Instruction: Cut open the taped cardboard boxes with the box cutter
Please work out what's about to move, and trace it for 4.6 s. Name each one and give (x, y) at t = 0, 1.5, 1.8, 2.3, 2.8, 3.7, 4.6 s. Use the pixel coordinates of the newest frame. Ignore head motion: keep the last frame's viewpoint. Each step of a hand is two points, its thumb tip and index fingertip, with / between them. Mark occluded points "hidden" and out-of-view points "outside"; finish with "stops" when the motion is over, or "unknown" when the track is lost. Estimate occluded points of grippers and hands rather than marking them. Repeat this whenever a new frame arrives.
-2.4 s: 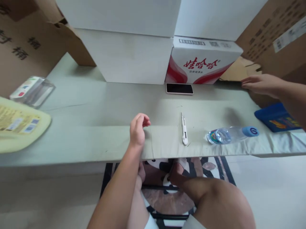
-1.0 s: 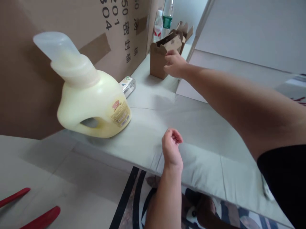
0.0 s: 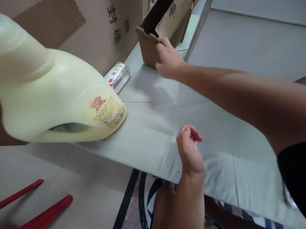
small brown cardboard box: (163, 32) (253, 159) (262, 163) (249, 171) (266, 181) (254, 137) (266, 154)
left hand: (185, 130)/(193, 134) (274, 208)/(302, 215) outside outside/(292, 167) (284, 165)/(305, 155) (272, 153)/(262, 148) (275, 166)/(248, 157)
right hand: (159, 63)/(154, 53) outside outside outside outside outside outside

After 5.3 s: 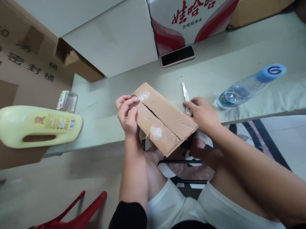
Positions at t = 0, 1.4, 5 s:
small brown cardboard box: (162, 120) (179, 125) (165, 104)
white box cutter: (186, 99) (195, 121) hidden
left hand: (135, 109)/(139, 103) (156, 118)/(157, 112) (118, 104)/(133, 106)
right hand: (184, 112)/(184, 106) (182, 122)/(174, 113) (178, 132)/(179, 119)

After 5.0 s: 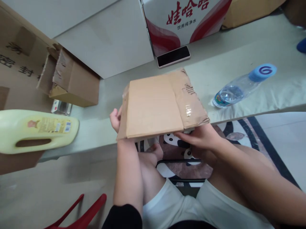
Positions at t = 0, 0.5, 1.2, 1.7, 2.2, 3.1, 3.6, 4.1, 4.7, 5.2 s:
small brown cardboard box: (162, 105) (156, 98) (161, 98) (159, 102) (147, 106) (146, 78) (186, 47) (239, 4) stops
small brown cardboard box: (72, 78) (72, 78) (72, 78) (72, 78) (72, 78) (72, 78) (72, 78) (72, 78) (72, 78) (77, 82)
left hand: (114, 106)/(129, 108) (118, 111)/(126, 107) (119, 108)/(129, 107) unknown
right hand: (175, 132)/(176, 119) (184, 112)/(184, 109) (195, 102)/(196, 114) (200, 106)/(195, 107) (191, 105)/(193, 98) (184, 114)/(189, 122) unknown

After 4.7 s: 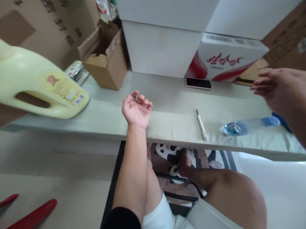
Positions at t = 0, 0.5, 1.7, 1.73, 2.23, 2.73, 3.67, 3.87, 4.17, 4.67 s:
small brown cardboard box: (106, 57) (109, 62) (169, 111) (169, 111) (170, 111) (172, 119) (183, 79) (191, 91) (187, 102) (183, 103)
left hand: (129, 94)/(135, 94) (109, 99)/(113, 97) (152, 101)/(158, 104) (151, 102)/(158, 106) (164, 97)/(163, 92) (164, 104)/(165, 99) unknown
right hand: (260, 80)/(258, 78) (119, 83)/(109, 69) (199, 135)/(215, 102) (200, 134)/(215, 102) (215, 127)/(225, 103) (214, 127)/(208, 121) (223, 134)/(211, 110) (228, 131)/(215, 109) (227, 125)/(215, 112) (220, 118)/(206, 112)

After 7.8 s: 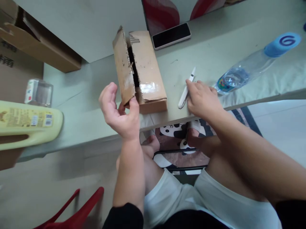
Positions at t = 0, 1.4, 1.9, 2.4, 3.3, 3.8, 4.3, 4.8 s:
small brown cardboard box: (140, 71) (144, 74) (157, 79) (142, 83) (146, 91) (162, 68) (185, 33) outside
right hand: (190, 98)/(186, 81) (174, 93)/(179, 93) (195, 74)/(193, 90) (193, 77)/(192, 89) (191, 83)/(187, 87) unknown

